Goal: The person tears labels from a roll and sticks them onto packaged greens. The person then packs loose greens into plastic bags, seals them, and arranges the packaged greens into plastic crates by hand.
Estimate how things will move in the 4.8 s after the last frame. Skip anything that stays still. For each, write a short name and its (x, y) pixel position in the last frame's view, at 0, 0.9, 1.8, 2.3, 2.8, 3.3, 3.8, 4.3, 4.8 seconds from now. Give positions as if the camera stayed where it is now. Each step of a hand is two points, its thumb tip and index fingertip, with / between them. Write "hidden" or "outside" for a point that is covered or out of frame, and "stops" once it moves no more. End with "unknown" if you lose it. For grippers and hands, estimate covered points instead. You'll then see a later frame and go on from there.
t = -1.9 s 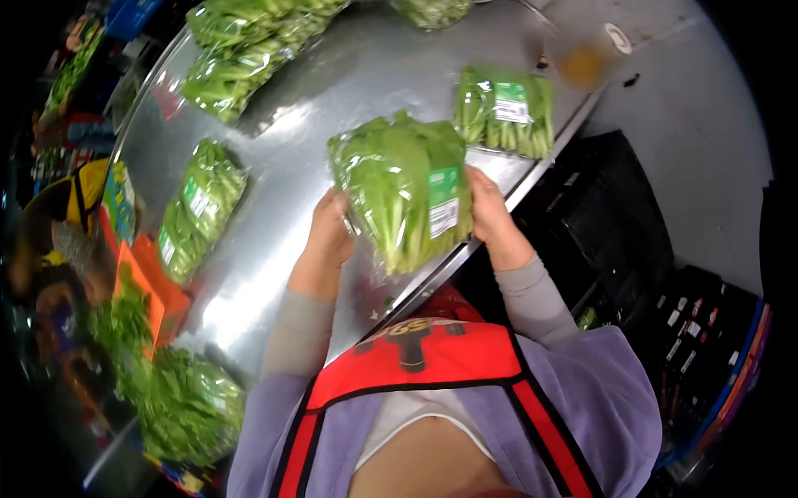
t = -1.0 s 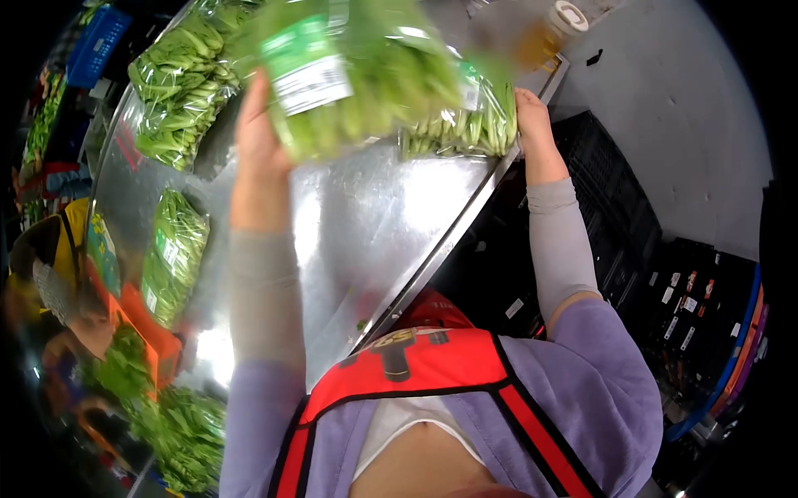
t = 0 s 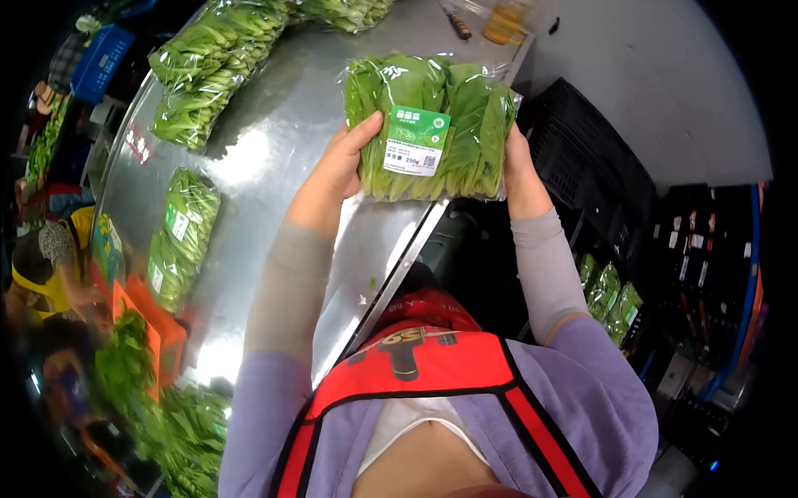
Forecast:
labeled bag of leafy greens: (428, 128) (632, 296) (580, 267) (594, 271) (565, 289) hidden hidden hidden hidden
labeled bag of leafy greens: (170, 270) (170, 270) (170, 270) (170, 270) (170, 270) (167, 274) (178, 299) (258, 356) (248, 370)
labeled bag of leafy greens: (192, 209) (192, 209) (192, 209) (192, 209) (192, 209) (192, 209) (187, 217) (255, 243) (249, 248)
left hand: (379, 114)/(395, 111) (660, 289)/(646, 282) (587, 284)/(597, 261) (592, 276)/(600, 253) (281, 306)/(270, 292) (171, 305)/(179, 297) (201, 327)/(201, 322) (280, 393)/(281, 392) (266, 408)/(262, 402)
right hand: (502, 104)/(475, 107) (617, 322)/(615, 298) (565, 302)/(564, 298) (583, 270)/(593, 258) (570, 254)/(582, 242) (247, 227)/(254, 207) (216, 195)/(222, 191) (325, 242)/(328, 241) (282, 256)/(285, 242)

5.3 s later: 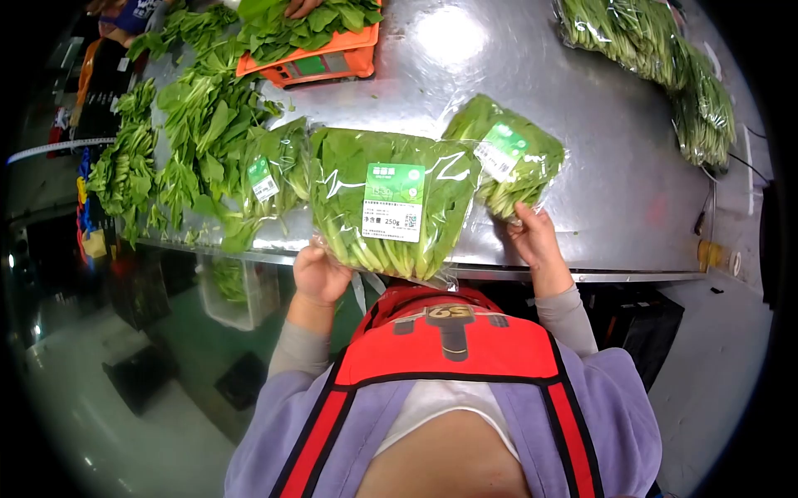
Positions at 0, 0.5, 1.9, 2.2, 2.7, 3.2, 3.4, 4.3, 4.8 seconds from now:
labeled bag of leafy greens: (391, 203) (456, 193) (450, 174) stops
loosely packed bag of leafy greens: (274, 169) (274, 169) (283, 172) (299, 186) (263, 212) (292, 214) (300, 216) (254, 223) (264, 190)
left hand: (319, 250)/(340, 213) (396, 228)/(396, 226) (264, 187)/(248, 184) (283, 207)/(265, 191) (241, 242)/(221, 216) (260, 247)/(252, 241) (289, 263)/(320, 260) (189, 230)/(194, 248) (236, 226)/(237, 243)
right hand: (518, 204)/(516, 191) (503, 225)/(499, 217) (360, 221)/(359, 183) (319, 175)/(334, 155) (314, 194)/(318, 161) (324, 208)/(320, 214) (330, 215)/(328, 220) (326, 214)/(334, 212) (388, 213)/(395, 215)

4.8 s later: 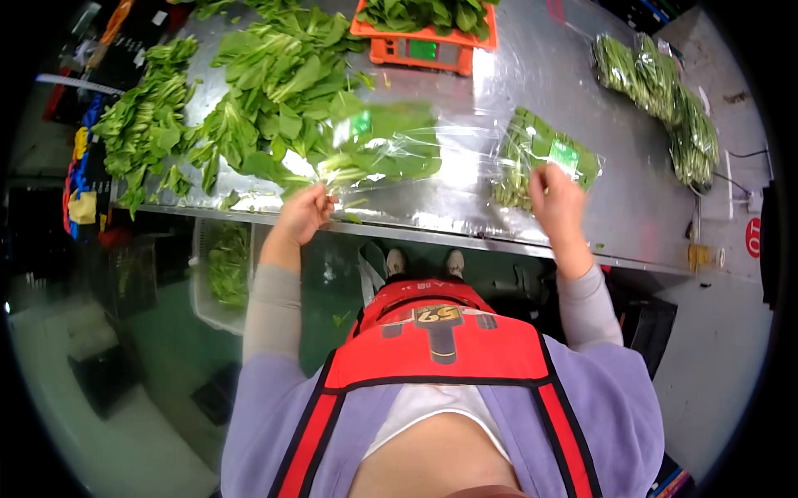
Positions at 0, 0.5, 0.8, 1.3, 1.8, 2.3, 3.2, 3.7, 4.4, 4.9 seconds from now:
loosely packed bag of leafy greens: (380, 146) (390, 171) (398, 172) (395, 176) (386, 176) (387, 173) (396, 172) stops
left hand: (319, 185)/(317, 204) (371, 223)/(361, 232) (492, 252)/(482, 232) (488, 250)/(488, 249) (472, 261)/(469, 256) (351, 205)/(341, 191) (395, 182)/(391, 176) (386, 167)/(382, 164) (369, 178)/(369, 166) (405, 194)/(401, 187)
right hand: (531, 177)/(538, 179) (510, 228)/(501, 221) (498, 236)/(493, 232) (460, 219)/(449, 211) (425, 217)/(423, 185) (424, 200)/(421, 191) (439, 193)/(435, 185) (436, 190)/(433, 177) (438, 174)/(433, 159) (441, 180)/(436, 169)

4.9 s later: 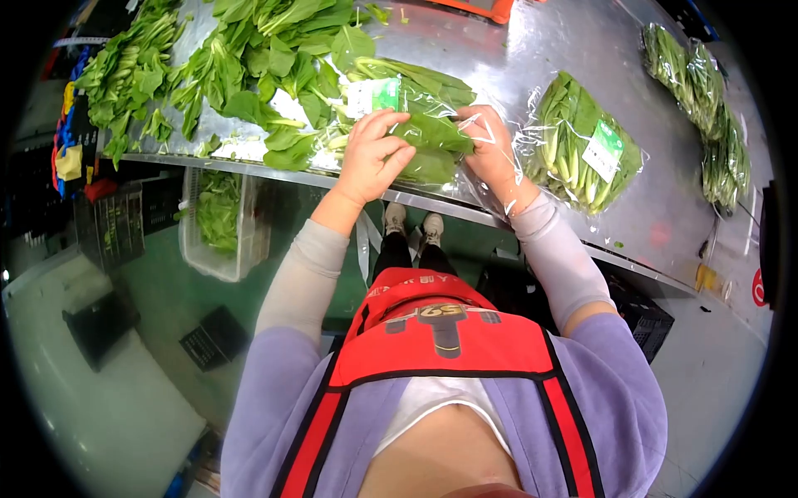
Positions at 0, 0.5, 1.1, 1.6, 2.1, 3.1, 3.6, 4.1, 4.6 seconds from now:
loosely packed bag of leafy greens: (410, 121) (410, 123) (411, 128) (409, 123) (425, 134) (443, 76) (399, 104) stops
left hand: (411, 152)/(407, 142) (383, 116)/(378, 102) (404, 124)/(382, 84) (438, 203)/(447, 167) (476, 94)/(478, 73) (393, 23)/(384, 18) (453, 34)/(458, 16) (367, 115)/(363, 87) (363, 116)/(357, 92)
right hand: (459, 139)/(453, 126) (453, 154)/(456, 128) (464, 134)/(460, 125) (532, 201)/(525, 187) (526, 214)/(533, 200) (598, 125)/(631, 74) (498, 168)/(498, 165) (523, 164)/(509, 153) (489, 160)/(470, 144)

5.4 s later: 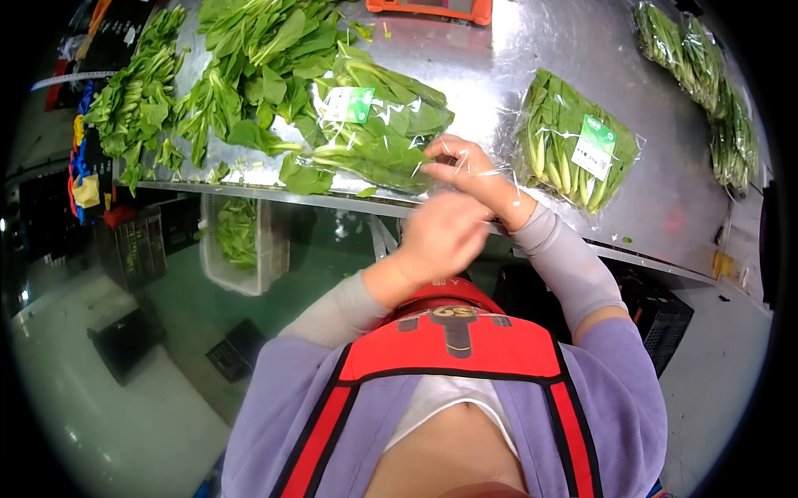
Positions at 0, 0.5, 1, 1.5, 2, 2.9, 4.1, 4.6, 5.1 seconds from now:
loosely packed bag of leafy greens: (380, 122) (382, 124) (383, 125) (384, 124) (383, 124) (386, 126) (331, 59) (375, 39) (389, 16)
left hand: (475, 224)/(478, 212) (347, 160)/(335, 138) (353, 154)/(346, 132) (357, 155)/(345, 132) (358, 154)/(336, 130) (360, 130)/(339, 106) outside outside outside
right hand: (430, 173)/(426, 157) (434, 181)/(427, 172) (434, 196)/(425, 191) (429, 195)/(408, 184) (421, 175)/(412, 162) (496, 201)/(482, 192) (432, 239)/(482, 154) (495, 95)/(516, 45) (500, 15)/(515, 6)

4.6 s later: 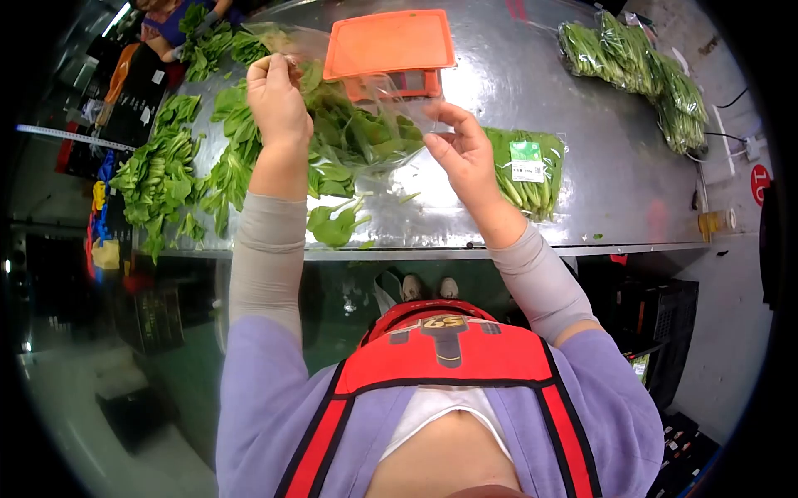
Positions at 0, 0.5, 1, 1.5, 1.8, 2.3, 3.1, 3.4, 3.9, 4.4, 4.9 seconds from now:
loosely packed bag of leafy greens: (355, 122) (361, 105) (369, 82) (401, 191) (400, 188) (400, 189) (399, 190) (399, 190) (403, 175) (409, 178) (409, 178)
left hand: (276, 55)/(279, 59) (286, 44)/(290, 47) (271, 56)/(278, 57) (352, 258)/(352, 253) (353, 251)/(356, 249) (343, 202)/(350, 217) (344, 205)/(338, 211) (353, 217)/(338, 209) (383, 154)/(359, 126) (474, 178)/(456, 160) (529, 203)/(495, 157)
right hand: (427, 140)/(435, 107) (424, 91)/(432, 82) (461, 32)/(456, 34) (464, 247)/(464, 239) (464, 240)/(459, 236) (453, 195)/(451, 211) (447, 201)/(451, 200) (456, 244)/(453, 221) (433, 198)/(430, 161) (573, 165)/(581, 161) (561, 189)/(541, 189)

